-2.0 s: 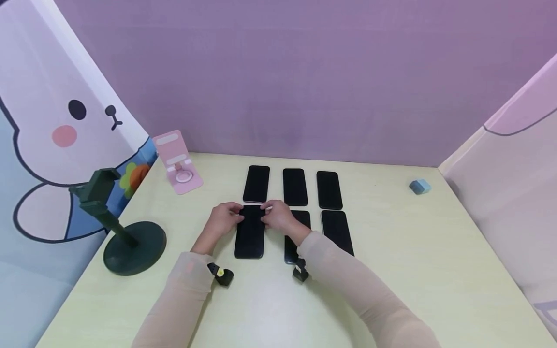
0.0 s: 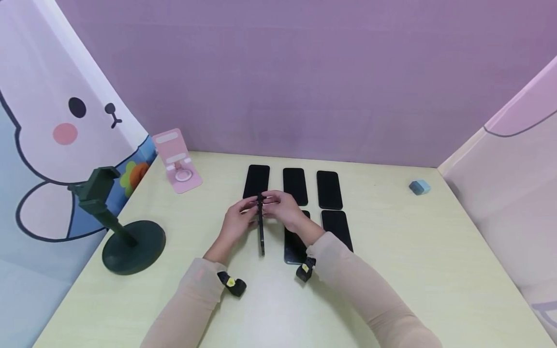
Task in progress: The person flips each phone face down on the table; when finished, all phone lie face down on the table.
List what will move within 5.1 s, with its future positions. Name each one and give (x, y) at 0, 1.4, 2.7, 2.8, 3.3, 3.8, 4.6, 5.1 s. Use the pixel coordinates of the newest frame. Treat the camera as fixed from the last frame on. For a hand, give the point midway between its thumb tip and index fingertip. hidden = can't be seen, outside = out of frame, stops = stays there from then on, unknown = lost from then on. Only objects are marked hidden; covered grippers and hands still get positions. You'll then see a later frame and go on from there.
dark gray phone: (261, 224) (253, 228) stops
blue phone: (294, 242) (294, 242) (298, 237) (298, 237) (298, 237) (297, 235) (304, 230) (302, 230)
left hand: (255, 202) (244, 207) (286, 216) (288, 217) (288, 218) (289, 217) (300, 209) (298, 206)
right hand: (259, 201) (258, 212) (304, 219) (304, 220) (303, 219) (306, 214) (305, 207) (301, 206)

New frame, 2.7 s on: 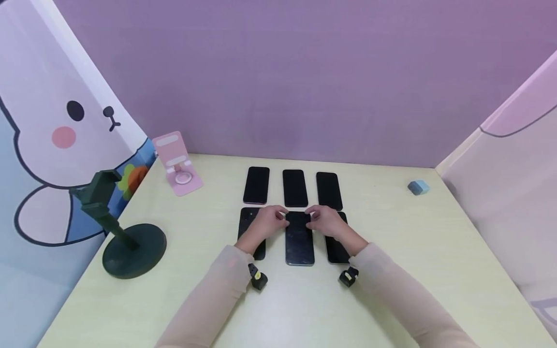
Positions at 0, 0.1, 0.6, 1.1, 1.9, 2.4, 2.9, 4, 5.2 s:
left hand: (287, 218) (288, 218) (289, 220) (289, 218) (301, 210) (298, 208) (294, 203) (286, 215) (326, 218)
right hand: (305, 220) (304, 221) (304, 220) (306, 215) (306, 208) (302, 207) (297, 213) (299, 219) (341, 221)

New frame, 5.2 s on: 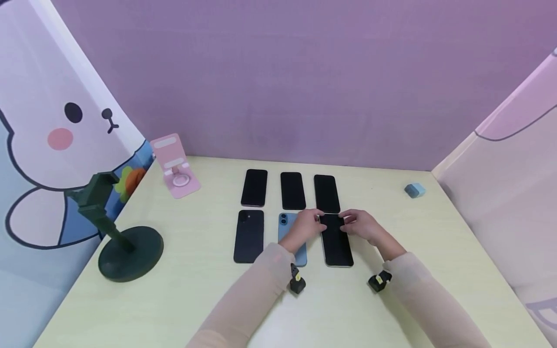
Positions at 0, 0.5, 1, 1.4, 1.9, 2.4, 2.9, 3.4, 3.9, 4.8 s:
left hand: (324, 220) (323, 223) (324, 222) (331, 220) (337, 215) (336, 212) (334, 212) (326, 216) (323, 219) (322, 199)
right hand: (339, 224) (339, 223) (341, 218) (341, 212) (341, 211) (340, 212) (339, 212) (334, 220) (339, 226) (339, 204)

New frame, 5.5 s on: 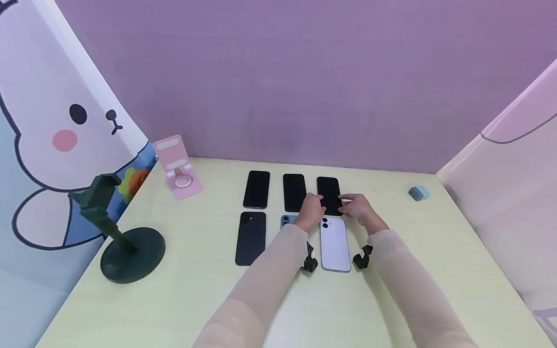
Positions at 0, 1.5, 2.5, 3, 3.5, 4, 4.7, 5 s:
left hand: (322, 202) (334, 193) (332, 191) (324, 196) (322, 201) (321, 202) (287, 197) (288, 199)
right hand: (338, 204) (338, 192) (333, 197) (335, 203) (335, 204) (335, 202) (304, 200) (302, 200)

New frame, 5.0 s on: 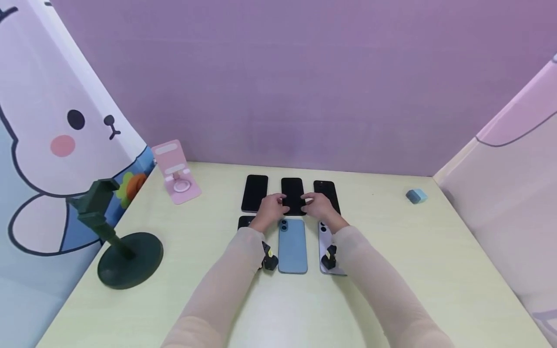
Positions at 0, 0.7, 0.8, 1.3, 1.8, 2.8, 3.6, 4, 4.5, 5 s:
left hand: (286, 202) (286, 204) (286, 204) (292, 201) (300, 196) (296, 191) (286, 198) (283, 202) (278, 201) (245, 196)
right hand: (300, 204) (300, 203) (301, 202) (304, 196) (303, 193) (299, 196) (297, 204) (297, 205) (291, 201) (261, 201)

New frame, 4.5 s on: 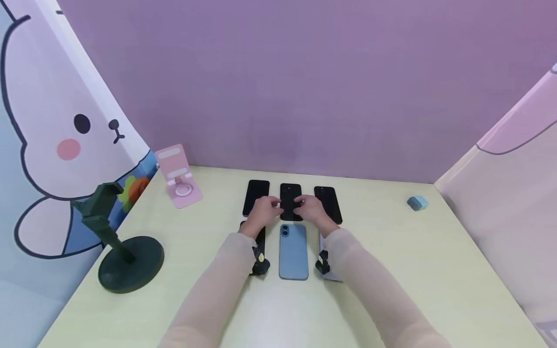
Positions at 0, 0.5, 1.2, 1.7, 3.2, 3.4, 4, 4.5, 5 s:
left hand: (279, 205) (247, 200) (244, 206) (244, 206) (259, 195) (260, 194) (259, 192) (253, 195) (247, 202)
right hand: (292, 206) (263, 206) (261, 207) (261, 205) (263, 195) (263, 196) (261, 200) (259, 206) (260, 207)

